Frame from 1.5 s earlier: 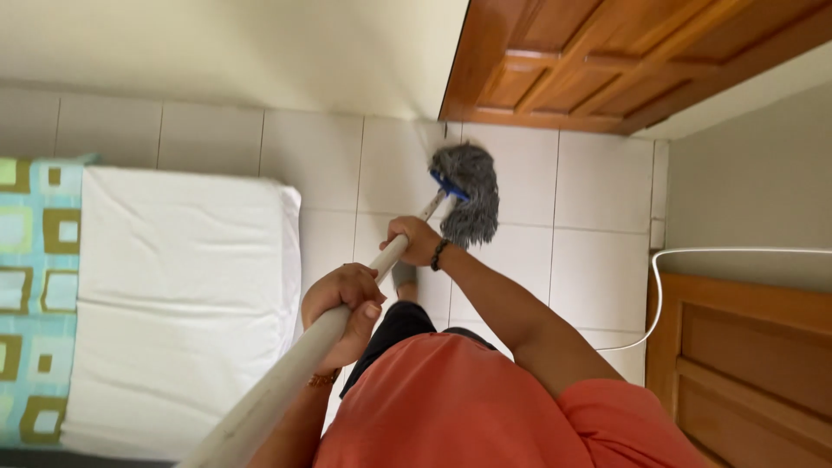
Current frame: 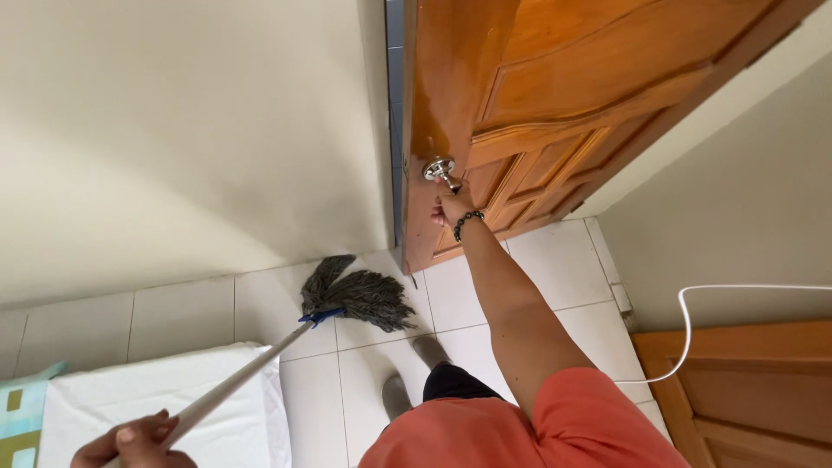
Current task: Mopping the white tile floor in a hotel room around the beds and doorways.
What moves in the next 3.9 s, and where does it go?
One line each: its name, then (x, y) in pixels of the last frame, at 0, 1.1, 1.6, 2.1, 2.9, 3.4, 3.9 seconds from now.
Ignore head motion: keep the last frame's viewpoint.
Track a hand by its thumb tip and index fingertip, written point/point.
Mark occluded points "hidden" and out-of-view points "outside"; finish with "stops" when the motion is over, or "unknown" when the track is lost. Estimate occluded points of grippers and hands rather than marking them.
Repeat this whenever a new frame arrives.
string mop with white handle: (254, 367) outside outside outside (433, 393) (510, 284) (523, 243)
wooden panel door with silver knob: (553, 110) (688, 291) (715, 284) (709, 257) stops
left hand: (122, 422)/(149, 437) outside outside outside outside unknown
right hand: (436, 178)/(444, 183) (795, 435)/(737, 405) outside (576, 406)/(572, 392) (423, 419)/(410, 405) (507, 347)/(513, 333) (494, 307)/(506, 297)

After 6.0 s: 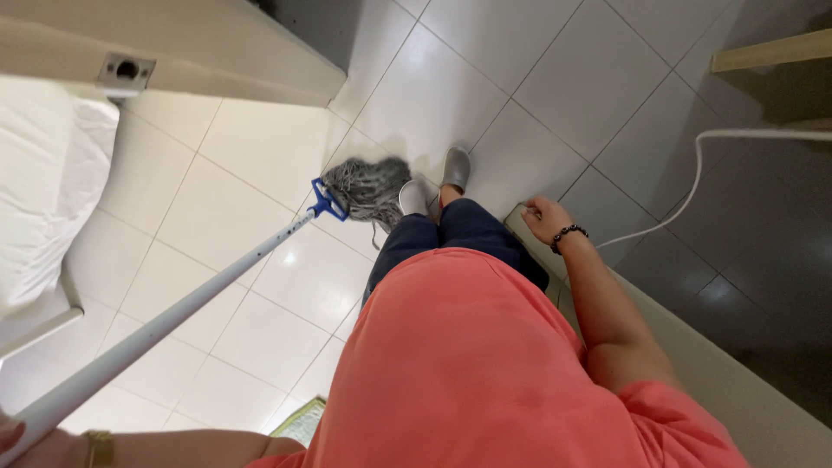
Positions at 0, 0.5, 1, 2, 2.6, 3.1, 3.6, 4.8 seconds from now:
string mop with white handle: (214, 283) (211, 320) (202, 324) outside (66, 465) (30, 324) outside outside
left hand: outside/(4, 427) outside outside outside outside outside outside outside
right hand: (525, 213)/(530, 207) (509, 217)/(515, 210) (519, 190)/(523, 186) (285, 282)/(251, 268) (147, 385)/(137, 389) (113, 263)/(100, 264) (55, 272)/(46, 272) outside

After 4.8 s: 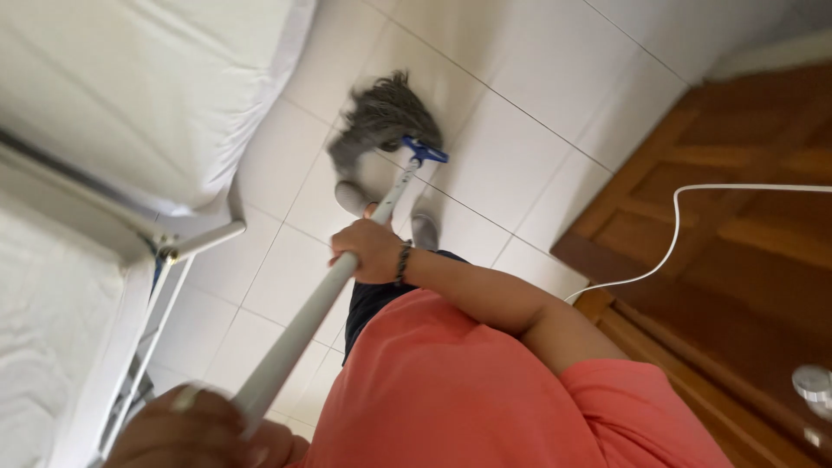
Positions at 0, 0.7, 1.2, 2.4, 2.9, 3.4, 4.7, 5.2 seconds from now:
string mop with white handle: (377, 218) (477, 252) (327, 239) (524, 223) (249, 318) (288, 408) (373, 444) (119, 381)
left hand: (271, 438)/(261, 419) (433, 353)/(438, 350) (119, 415)/(101, 415) (483, 251)/(473, 240) outside outside outside unknown
right hand: (327, 263)/(345, 256) (460, 229)/(468, 222) (281, 276)/(283, 271) (483, 245)/(515, 217) (183, 325)/(185, 304) (240, 360)/(246, 353) (376, 383)/(383, 378) (63, 418)/(68, 415)

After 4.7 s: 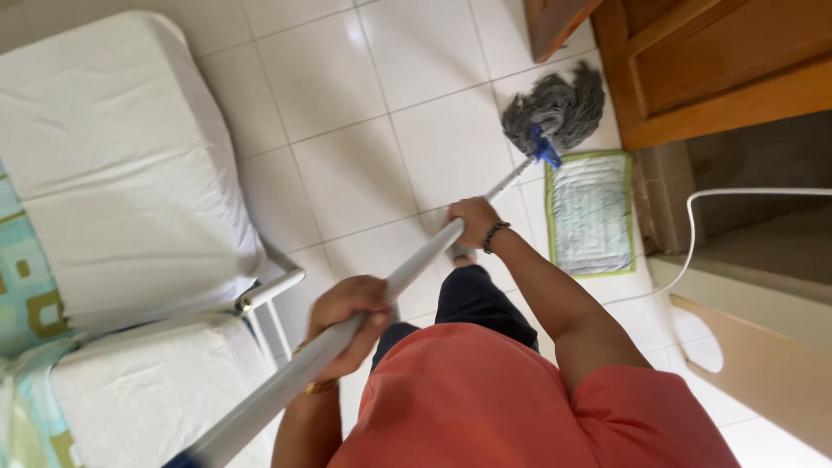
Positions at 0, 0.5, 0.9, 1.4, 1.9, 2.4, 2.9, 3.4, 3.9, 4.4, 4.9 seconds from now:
string mop with white handle: (451, 231) (240, 357) (323, 339) (433, 294) (363, 467) outside outside outside outside outside outside
right hand: (452, 234)/(452, 224) (224, 410)/(224, 404) (303, 385)/(305, 377) (445, 266)/(436, 246) (371, 412)/(378, 404) outside outside outside outside outside outside

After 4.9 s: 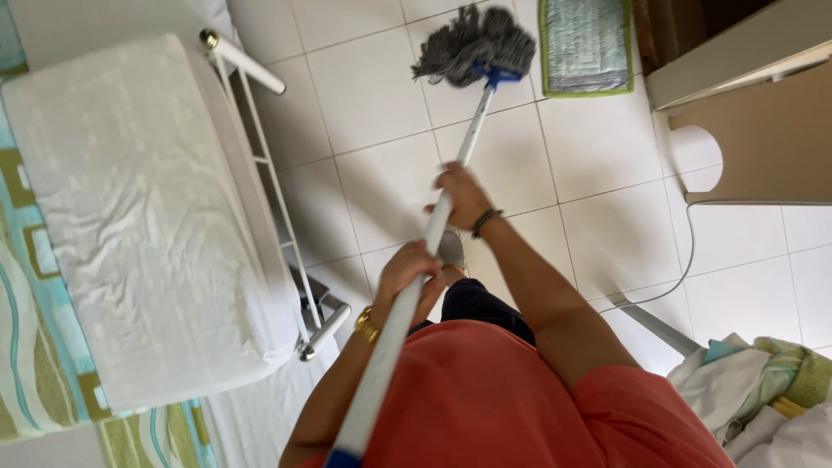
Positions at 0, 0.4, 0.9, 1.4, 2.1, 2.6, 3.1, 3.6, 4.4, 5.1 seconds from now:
string mop with white handle: (442, 205) (319, 294) (309, 319) (577, 234) (618, 203) (528, 228) (296, 336) (377, 388) (561, 380) outside
left hand: (446, 277)/(444, 269) (293, 402)/(287, 399) outside (573, 373)/(561, 350) (641, 281)/(633, 276) (510, 300)/(510, 293) outside outside outside/(560, 464) outside
right hand: (428, 207)/(440, 192) (313, 293)/(331, 280) (287, 370)/(295, 363) (507, 249)/(517, 247) (559, 202)/(573, 205) (492, 220)/(511, 219) (251, 380)/(256, 372) (315, 414)/(325, 405) (542, 347)/(555, 345) outside

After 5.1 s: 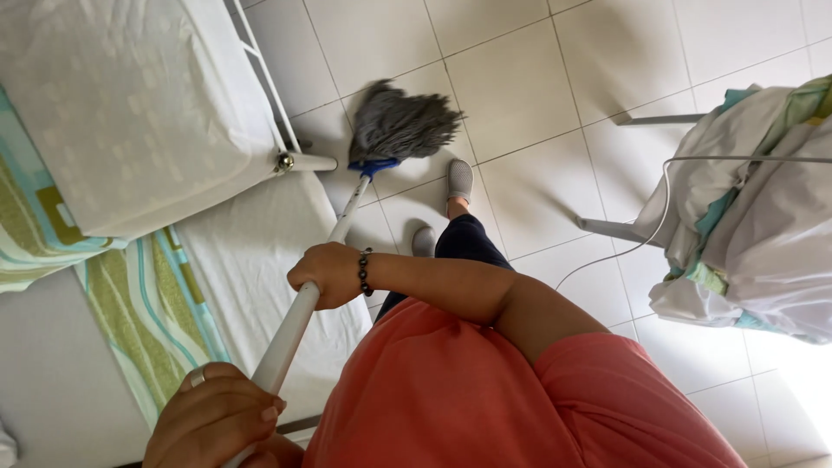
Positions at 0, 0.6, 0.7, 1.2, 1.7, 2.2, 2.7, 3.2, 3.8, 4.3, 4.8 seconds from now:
string mop with white handle: (333, 243) (496, 223) (554, 200) (673, 130) (579, 240) (455, 456) (480, 415) (592, 169) outside (672, 210) (534, 317)
left hand: (289, 437)/(278, 420) (478, 407)/(455, 394) (587, 395)/(548, 355) (757, 202)/(735, 188) (624, 330)/(619, 331) outside outside (627, 226)/(630, 216) (766, 150)/(783, 132) (615, 295)/(635, 290) outside/(526, 467)
right hand: (315, 302)/(316, 293) (428, 269)/(438, 262) (470, 248)/(479, 241) (608, 131)/(620, 136) (540, 221)/(555, 217) outside (473, 442)/(472, 431) (567, 174)/(568, 136) outside (668, 421)/(652, 431) outside

